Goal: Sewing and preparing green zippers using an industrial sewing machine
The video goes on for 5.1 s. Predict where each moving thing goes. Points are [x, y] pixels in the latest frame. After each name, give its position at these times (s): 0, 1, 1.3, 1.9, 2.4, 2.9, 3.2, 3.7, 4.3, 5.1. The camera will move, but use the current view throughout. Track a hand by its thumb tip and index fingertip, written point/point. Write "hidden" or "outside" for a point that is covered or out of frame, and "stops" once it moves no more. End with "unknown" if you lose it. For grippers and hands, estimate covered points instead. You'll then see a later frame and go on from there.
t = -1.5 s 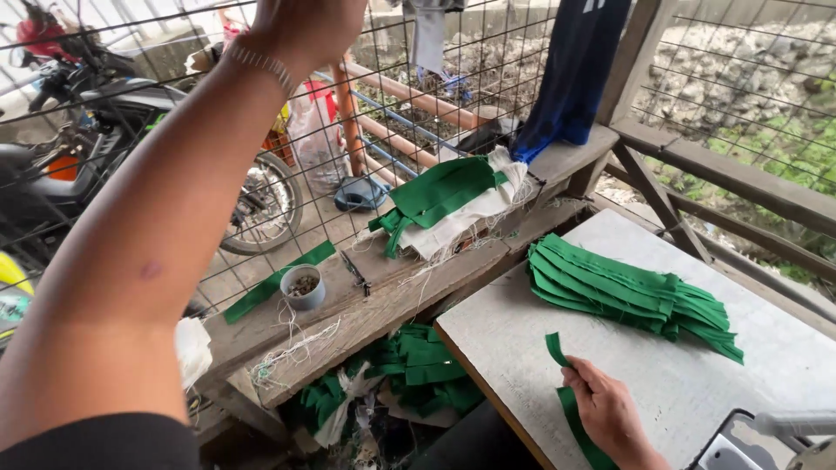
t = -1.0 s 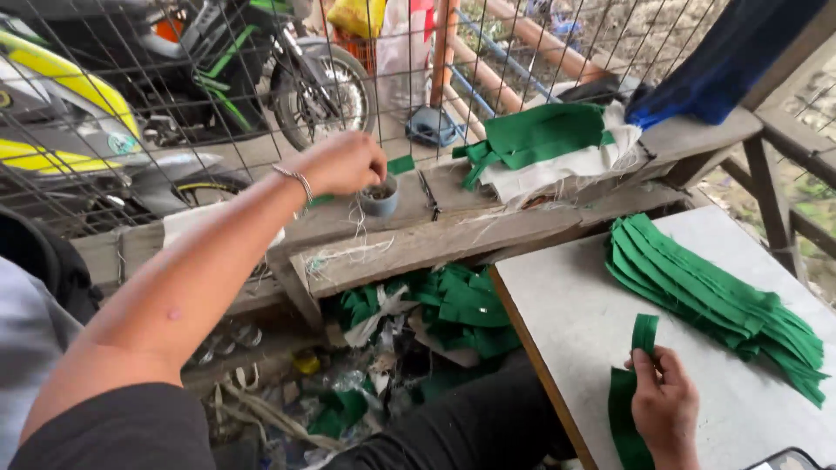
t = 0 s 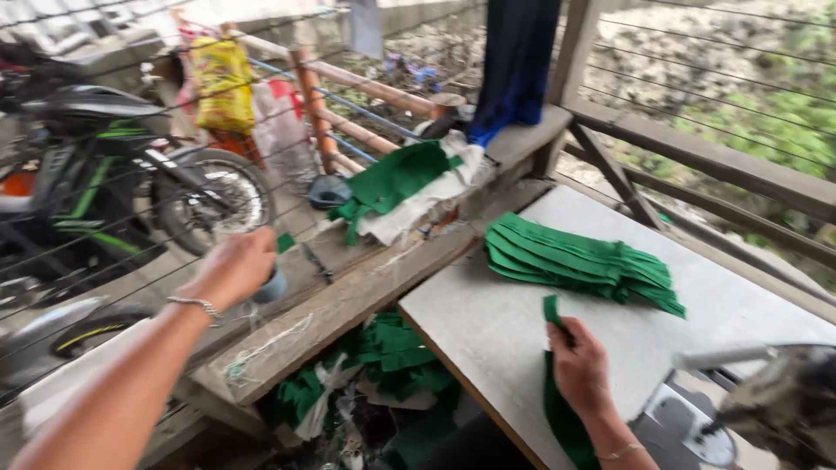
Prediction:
green zipper with fabric panels: [562, 411] [566, 399] [564, 393] [569, 387] [597, 406] [588, 402] [584, 403] [591, 408] [575, 381] [584, 404]
small metal zipper slider: hidden hidden hidden hidden hidden [580, 287] [581, 289] [591, 302] [589, 306] [589, 313]
left hand: [274, 257]/[267, 259] [543, 331]/[546, 324] [539, 326]/[545, 319] [555, 315]/[552, 315] [577, 291]/[580, 292] [575, 284]/[577, 285] [578, 288]/[579, 288] [587, 305]/[583, 302] [586, 311]/[582, 305] [586, 307]/[577, 305]
right hand: [549, 330]/[548, 326] [548, 327]/[544, 322] [547, 326]/[543, 321] [563, 326]/[556, 323] [601, 311]/[595, 321] [586, 311]/[579, 308] [581, 315]/[575, 310] [586, 316]/[578, 321] [587, 328]/[588, 336] [589, 318]/[587, 319]

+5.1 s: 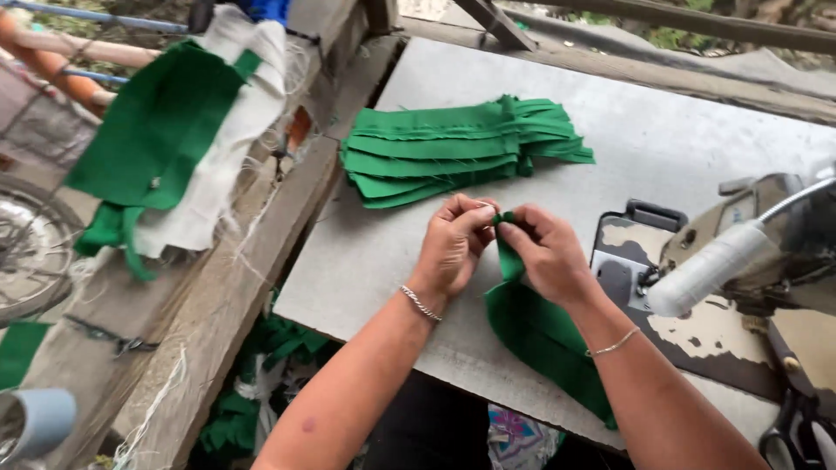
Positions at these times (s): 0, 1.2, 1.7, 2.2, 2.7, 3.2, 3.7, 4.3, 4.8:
left hand: [492, 210]/[481, 210] [496, 211]/[490, 214] [496, 207]/[493, 203] [497, 208]/[499, 204] [494, 207]/[499, 196] [500, 212]/[504, 203] [501, 217]/[507, 219] [497, 214]/[503, 214] [502, 220]/[505, 222]

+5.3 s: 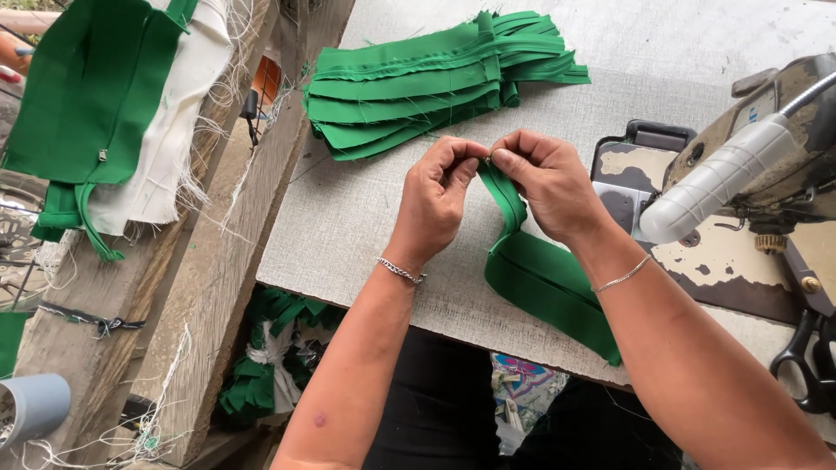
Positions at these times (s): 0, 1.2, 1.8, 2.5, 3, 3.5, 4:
green zipper with fabric panels: [530, 277] [528, 273] [475, 220] [492, 196] [499, 194] stops
small metal zipper slider: [487, 157] hidden hidden hidden [507, 297] [524, 317] [524, 328]
left hand: [476, 160]/[486, 156] [481, 167]/[477, 156] [376, 182]/[375, 168] [461, 284]/[453, 282] [495, 286]/[497, 288] [512, 300]/[512, 295] [517, 316]/[512, 309]
right hand: [494, 148]/[488, 154] [487, 160]/[496, 142] [516, 252]/[515, 241] [484, 282]/[472, 282] [523, 291]/[510, 294] [528, 300]/[516, 307] [532, 319]/[531, 328]

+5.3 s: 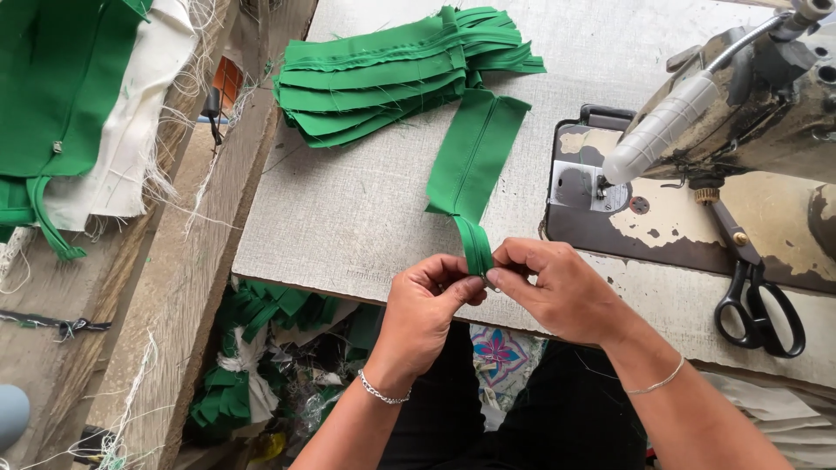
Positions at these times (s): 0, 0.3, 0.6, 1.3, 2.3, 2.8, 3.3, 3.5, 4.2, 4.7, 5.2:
green zipper with fabric panels: [470, 170] [473, 171] [471, 170] [469, 172] [486, 184] [489, 187] [492, 189] [493, 189] [499, 190] [516, 192] [513, 202]
small metal zipper slider: [487, 283] [489, 285] [486, 278] [486, 289] [484, 289] [499, 291] [520, 301] [517, 302] [521, 297] [541, 298] [527, 310]
left hand: [485, 281]/[481, 273] [482, 280]/[474, 266] [481, 277]/[467, 264] [474, 281]/[444, 276] [476, 278]/[442, 274] [492, 283]/[480, 259] [505, 296]/[505, 289] [506, 291]/[507, 298] [519, 291]/[517, 298] [529, 294]/[523, 294] [528, 303]/[522, 311]
right hand: [492, 272]/[504, 286] [493, 271]/[505, 288] [498, 270]/[504, 287] [495, 276]/[497, 289] [494, 282]/[501, 291] [503, 283]/[509, 292] [519, 300]/[514, 299] [518, 303]/[515, 302] [529, 294]/[526, 300] [553, 296]/[549, 308] [539, 305]/[544, 311]

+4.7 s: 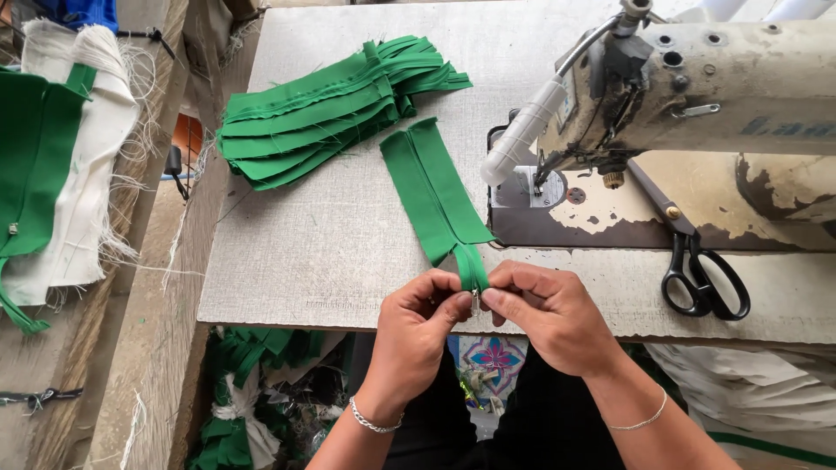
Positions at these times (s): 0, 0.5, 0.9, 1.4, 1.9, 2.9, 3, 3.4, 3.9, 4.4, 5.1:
green zipper with fabric panels: [439, 202] [437, 213] [433, 213] [432, 217] stops
small metal zipper slider: [478, 299] [467, 312] [463, 310] [456, 322] [449, 319] [443, 327] [442, 324] [440, 318] [438, 319] [443, 322] [453, 320]
left hand: [469, 297]/[463, 298] [464, 305]/[462, 314] [457, 308]/[449, 317] [454, 321]/[455, 323] [445, 318]/[443, 322] [436, 324]/[430, 333] [436, 323]/[422, 334] [436, 315]/[419, 327] [434, 316]/[430, 323] [435, 317]/[429, 326] [444, 315]/[441, 322]
right hand: [487, 295]/[485, 307] [478, 305]/[484, 311] [467, 301]/[485, 318] [466, 319]/[477, 325] [454, 309]/[471, 323] [452, 319]/[470, 330] [448, 314]/[466, 325] [444, 309]/[458, 317] [445, 320]/[455, 329] [451, 316]/[463, 329] [453, 328]/[446, 324]

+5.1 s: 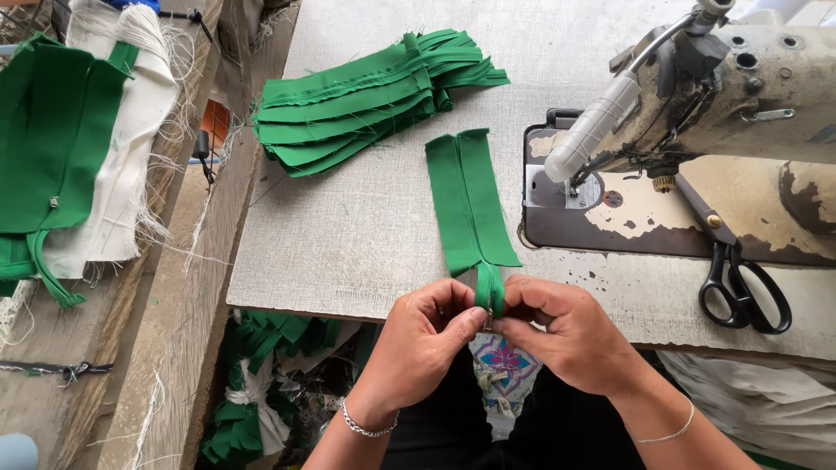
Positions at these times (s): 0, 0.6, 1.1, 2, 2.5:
green zipper with fabric panels: [472, 215] [477, 216] [476, 216] [490, 220] [486, 208]
small metal zipper slider: [490, 317] [495, 316] [496, 318] [524, 330] hidden
left hand: [482, 312]/[478, 319] [487, 313]/[479, 323] [490, 315]/[475, 330] [522, 327]/[492, 339] [542, 296]/[530, 310]
right hand: [490, 326]/[483, 321] [502, 308]/[511, 331] [503, 312]/[507, 328] [526, 347]/[532, 334] [541, 281]/[537, 292]

